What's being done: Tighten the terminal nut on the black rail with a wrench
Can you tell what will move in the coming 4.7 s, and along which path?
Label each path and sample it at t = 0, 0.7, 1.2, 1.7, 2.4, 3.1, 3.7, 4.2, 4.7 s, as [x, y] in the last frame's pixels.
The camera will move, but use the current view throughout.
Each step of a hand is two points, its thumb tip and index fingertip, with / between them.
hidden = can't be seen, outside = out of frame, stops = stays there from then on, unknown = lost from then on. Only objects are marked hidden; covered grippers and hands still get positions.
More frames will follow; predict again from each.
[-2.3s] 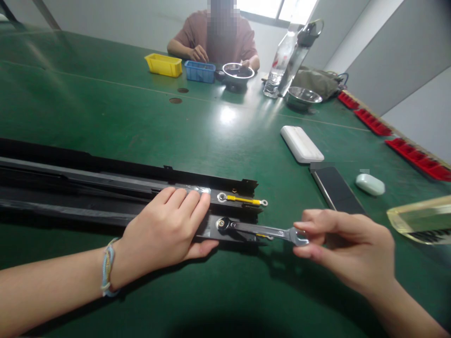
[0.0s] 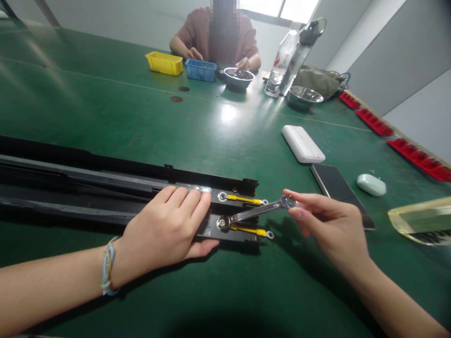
silver combination wrench: [256, 212] [265, 235] [263, 224] [257, 212] [266, 238] [258, 214] [264, 217] [264, 232] [263, 219]
right hand: [284, 207]/[281, 201] [288, 262]/[303, 249] [284, 233]/[291, 223] [283, 205]/[279, 198] [293, 271]/[305, 253] [283, 212]/[286, 207] [297, 219]/[294, 209] [299, 260]/[300, 243] [296, 225]/[294, 214]

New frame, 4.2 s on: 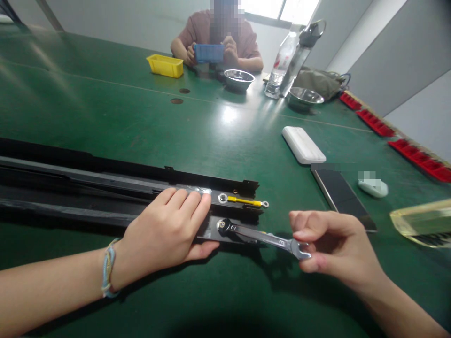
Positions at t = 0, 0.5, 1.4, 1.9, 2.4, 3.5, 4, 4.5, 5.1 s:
silver combination wrench: [264, 238] [263, 224] [265, 234] [267, 242] [259, 218] [266, 243] [262, 222] [259, 217] [263, 238]
right hand: [300, 267]/[300, 249] [296, 231]/[294, 219] [301, 252]/[302, 238] [301, 281]/[305, 258] [286, 214]/[282, 203] [294, 279]/[302, 261] [287, 224]/[287, 214] [289, 214]/[284, 203] [294, 268]/[297, 250]

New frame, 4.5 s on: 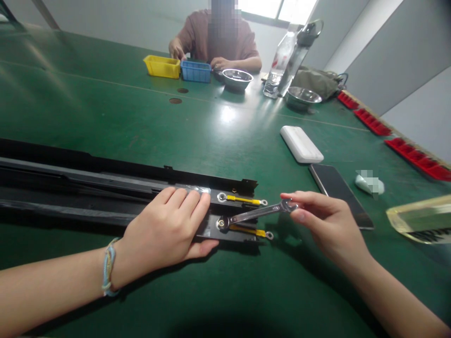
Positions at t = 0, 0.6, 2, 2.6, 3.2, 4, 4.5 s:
silver combination wrench: [256, 213] [260, 232] [258, 229] [257, 223] [255, 220] [258, 232] [254, 213]
right hand: [285, 210]/[280, 199] [288, 259]/[292, 242] [287, 247]/[288, 229] [282, 233]/[286, 220] [280, 223]/[285, 214] [286, 258]/[289, 240] [277, 208]/[276, 200]

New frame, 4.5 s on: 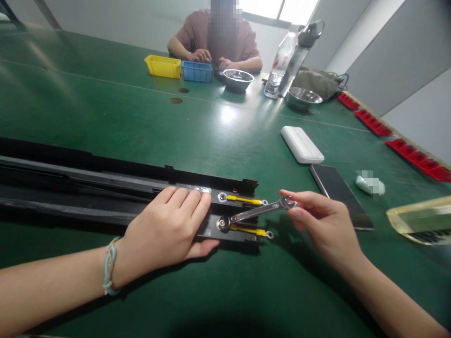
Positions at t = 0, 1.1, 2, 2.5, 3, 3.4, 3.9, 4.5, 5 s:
silver combination wrench: [256, 212] [265, 232] [262, 223] [263, 237] [257, 217] [254, 212] [260, 228] [262, 237] [254, 214]
right hand: [279, 207]/[278, 199] [292, 254]/[295, 238] [289, 232]/[291, 220] [292, 273]/[300, 253] [284, 218]/[284, 207] [288, 205]/[280, 195] [299, 249]/[298, 233] [300, 274]/[303, 254] [288, 212]/[285, 205]

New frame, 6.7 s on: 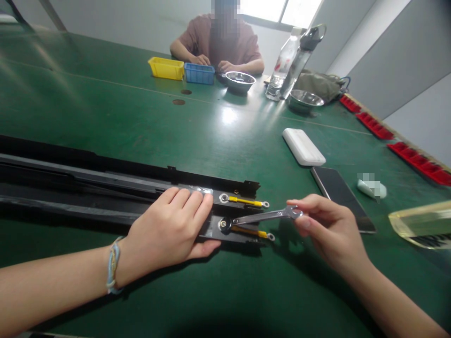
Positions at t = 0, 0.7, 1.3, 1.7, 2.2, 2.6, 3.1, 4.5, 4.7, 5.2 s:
silver combination wrench: [260, 218] [264, 227] [264, 228] [262, 219] [265, 234] [266, 235] [261, 218] [265, 231] [262, 221] [262, 221]
right hand: [293, 215]/[290, 210] [300, 237]/[298, 231] [297, 240]/[298, 233] [292, 221]/[290, 214] [297, 256]/[302, 245] [302, 259]/[302, 247] [287, 218]/[288, 211] [293, 248]/[299, 239] [286, 222]/[289, 216] [288, 226]/[291, 216]

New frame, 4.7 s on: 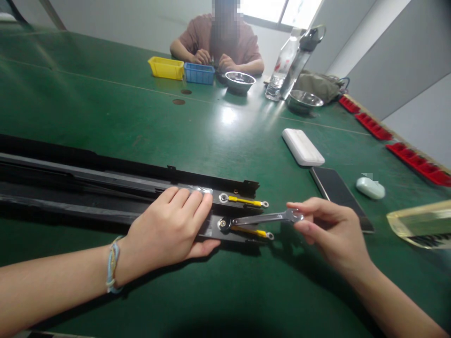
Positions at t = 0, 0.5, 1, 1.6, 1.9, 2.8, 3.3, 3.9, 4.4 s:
silver combination wrench: [261, 220] [261, 220] [261, 233] [259, 218] [257, 213] [263, 236] [261, 219] [263, 230] [256, 212]
right hand: [285, 221]/[288, 215] [287, 224]/[289, 215] [292, 258]/[296, 245] [282, 222]/[286, 214] [282, 210]/[280, 202] [293, 268]/[298, 253] [284, 224]/[286, 215] [295, 247]/[291, 234] [281, 208]/[275, 198]

